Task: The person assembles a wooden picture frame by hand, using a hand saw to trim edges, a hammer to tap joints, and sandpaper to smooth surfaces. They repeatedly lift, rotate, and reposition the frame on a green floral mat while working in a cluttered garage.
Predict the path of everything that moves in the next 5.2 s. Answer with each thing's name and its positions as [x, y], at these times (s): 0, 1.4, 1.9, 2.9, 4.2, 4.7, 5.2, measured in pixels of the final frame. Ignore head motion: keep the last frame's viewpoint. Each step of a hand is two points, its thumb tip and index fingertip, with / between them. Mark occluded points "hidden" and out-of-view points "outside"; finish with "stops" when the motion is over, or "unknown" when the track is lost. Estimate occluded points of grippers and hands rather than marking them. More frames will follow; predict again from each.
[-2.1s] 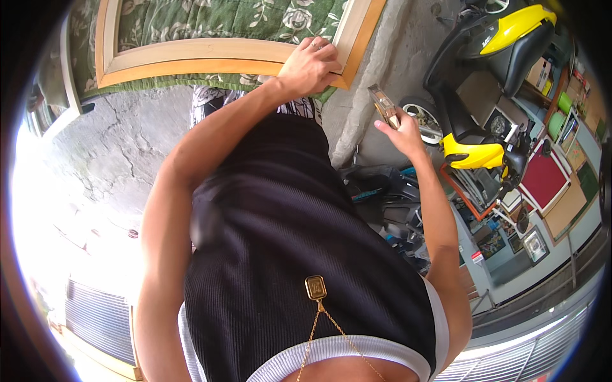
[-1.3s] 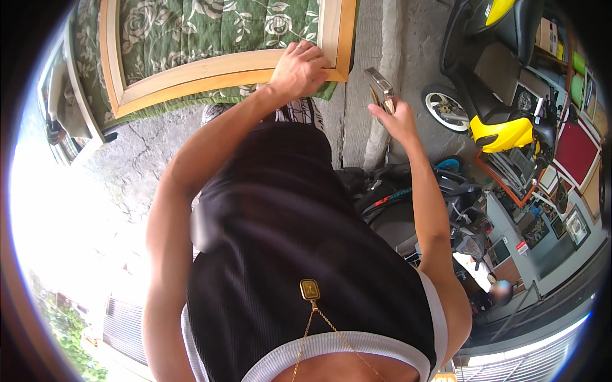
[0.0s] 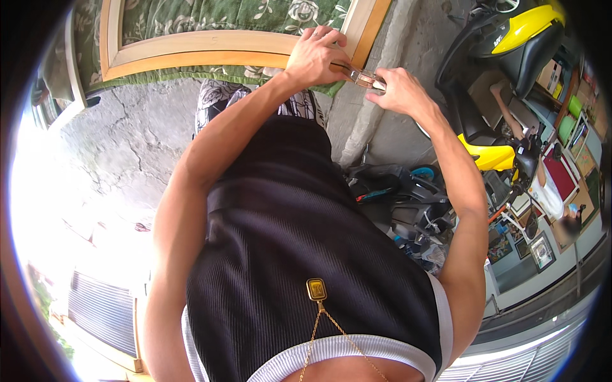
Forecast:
metal staple gun: [364, 79] [367, 81] [375, 82] [405, 133] [367, 94] [364, 78] [365, 77]
orange-edged wooden picture frame: [234, 21] [228, 24] [224, 20] outside outside [233, 6] [230, 14]
left hand: [341, 75]/[348, 63] [345, 73]/[353, 65] [352, 78]/[360, 59] [373, 146]/[379, 109] [383, 114]/[374, 91] [339, 79]/[347, 53] [338, 71]/[344, 62]
right hand: [372, 95]/[382, 83] [372, 92]/[380, 81] [380, 97]/[388, 84] [391, 126]/[390, 127] [364, 118]/[370, 110] [369, 97]/[381, 83] [370, 92]/[383, 78]

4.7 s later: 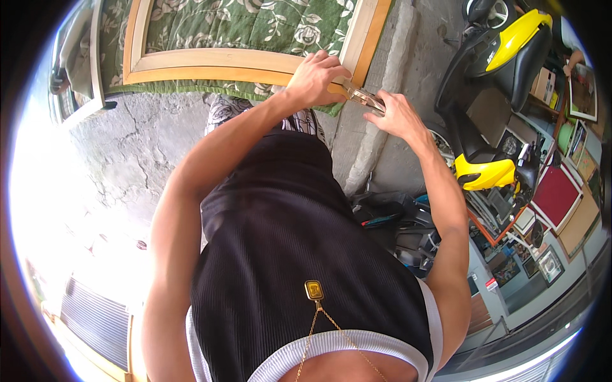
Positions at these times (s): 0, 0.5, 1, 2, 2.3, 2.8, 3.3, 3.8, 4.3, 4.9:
metal staple gun: [363, 98] [364, 98] [365, 102] [365, 82] [365, 76] [358, 70] [359, 75] [409, 96] [408, 84] [315, 67]
orange-edged wooden picture frame: [249, 27] [245, 34] [248, 36] [302, 41] stops
left hand: [340, 99]/[347, 75] [340, 92]/[344, 83] [340, 93]/[343, 85] [393, 116]/[380, 99] [403, 81]/[387, 75] [404, 78]/[384, 72] [416, 89]/[392, 82] [351, 104]/[328, 84] [385, 115]/[381, 88] [308, 78]/[303, 75]
right hand: [368, 115]/[379, 102] [369, 111]/[381, 98] [370, 109]/[377, 101] [374, 103]/[376, 96] [376, 97]/[374, 81] [385, 101]/[376, 79] [390, 99]/[380, 75] [408, 116]/[408, 104] [412, 94]/[412, 92] [312, 89]/[325, 72]

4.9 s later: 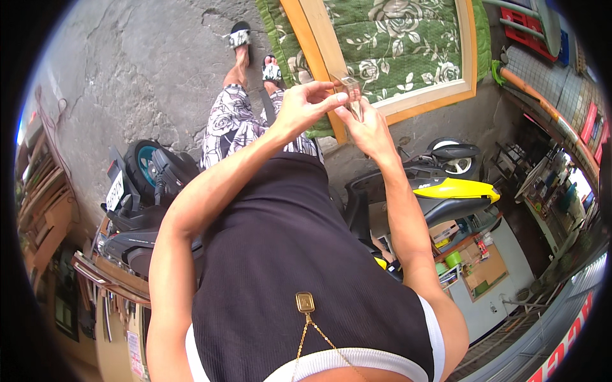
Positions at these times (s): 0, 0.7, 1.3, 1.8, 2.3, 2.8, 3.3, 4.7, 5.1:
metal staple gun: [352, 96] [336, 89] [336, 91] [338, 88] [333, 86] [363, 92] [355, 72] [321, 42] [317, 44]
left hand: [342, 99]/[332, 89] [334, 95]/[327, 84] [330, 91]/[316, 85] [334, 89]/[318, 82] [330, 87]/[314, 80] [310, 98]/[330, 69] [294, 100]/[316, 79] [312, 37]/[299, 34] [308, 40]/[296, 33]
right hand: [337, 109]/[348, 105] [321, 102]/[337, 94] [320, 99]/[337, 104] [324, 97]/[334, 94] [322, 99]/[337, 98] [353, 98]/[359, 95] [343, 78]/[350, 73] [305, 46]/[323, 55] [298, 55]/[320, 60]

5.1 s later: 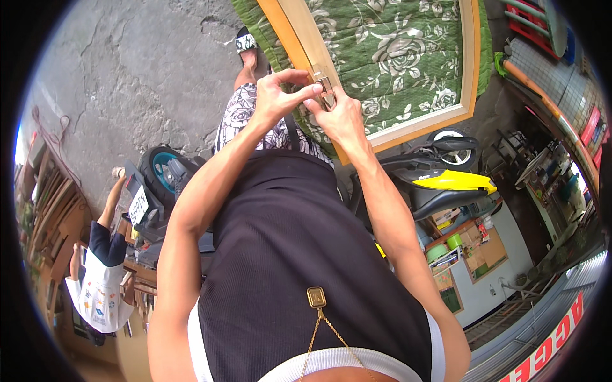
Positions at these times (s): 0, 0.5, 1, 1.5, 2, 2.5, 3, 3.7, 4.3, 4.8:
metal staple gun: [324, 89] [322, 94] [327, 92] [324, 88] [307, 40] [302, 46] [302, 43] [287, 16] [280, 4] [281, 5]
left hand: [316, 90]/[305, 76] [316, 93]/[304, 80] [319, 92]/[305, 77] [318, 92]/[306, 73] [297, 36]/[289, 30] [297, 43]/[285, 37] [294, 38]/[284, 36] [277, 16]/[271, 13] [268, 2]/[262, 5] [271, 2]/[263, 4]
right hand: [308, 102]/[328, 101] [305, 107]/[327, 106] [316, 102]/[326, 97] [309, 107]/[327, 100] [288, 58]/[307, 48] [285, 64]/[307, 57] [287, 51]/[305, 51] [267, 31]/[293, 30] [260, 20]/[286, 17] [262, 20]/[287, 15]

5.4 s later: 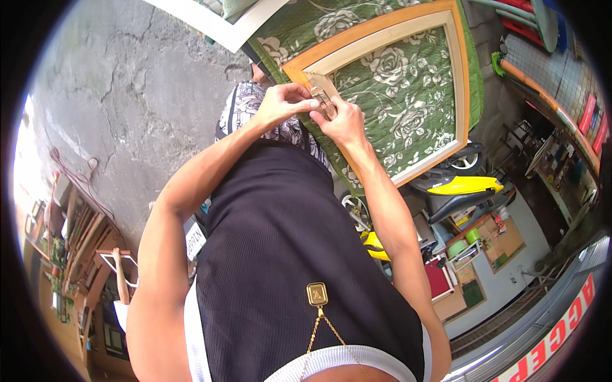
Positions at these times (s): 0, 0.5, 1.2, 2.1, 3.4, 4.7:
metal staple gun: [323, 102] [410, 102] [409, 119] [409, 119] [409, 119] [402, 91]
orange-edged wooden picture frame: [394, 95] [391, 88] [388, 82] [388, 82] [396, 92] [401, 100]
left hand: [314, 105]/[306, 101] [302, 66]/[299, 40] [290, 50]/[284, 20] [307, 141]/[284, 127] [384, 17]/outside [335, 147]/[361, 126]
right hand: [313, 116]/[330, 111] [389, 102]/[409, 106] [388, 162]/[391, 170] [434, 147]/[438, 145] [351, 136]/[359, 152] [387, 101]/[406, 91]

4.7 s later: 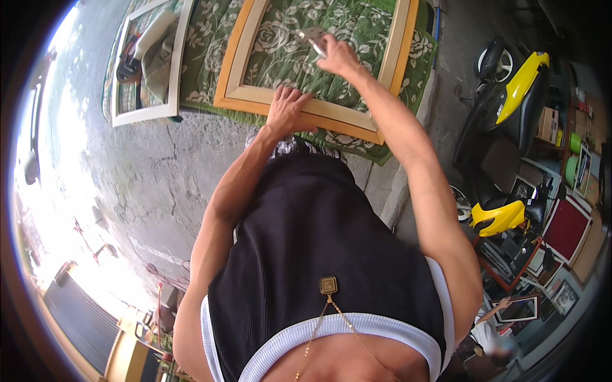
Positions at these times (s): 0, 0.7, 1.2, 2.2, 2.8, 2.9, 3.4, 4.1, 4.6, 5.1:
metal staple gun: [317, 42] [344, 60] [380, 126] [383, 137] [381, 137] [381, 139] [348, 127] stops
orange-edged wooden picture frame: [320, 48] [319, 64] [337, 73] [356, 71] [350, 67] [347, 68] [343, 59] stops
left hand: [311, 129]/[312, 94] [310, 133]/[312, 104] [342, 140]/[326, 107] [367, 140]/[372, 129] [370, 143]/[373, 129] [368, 143]/[371, 128] [331, 129]/[333, 116] stops
right hand: [319, 60]/[327, 40] [327, 49]/[339, 57] [384, 141]/[386, 124] [390, 147]/[395, 139] [390, 150]/[396, 138] [387, 154]/[395, 139] [353, 143]/[362, 125] [354, 144]/[361, 128] [353, 144]/[364, 128] [353, 138]/[361, 130]

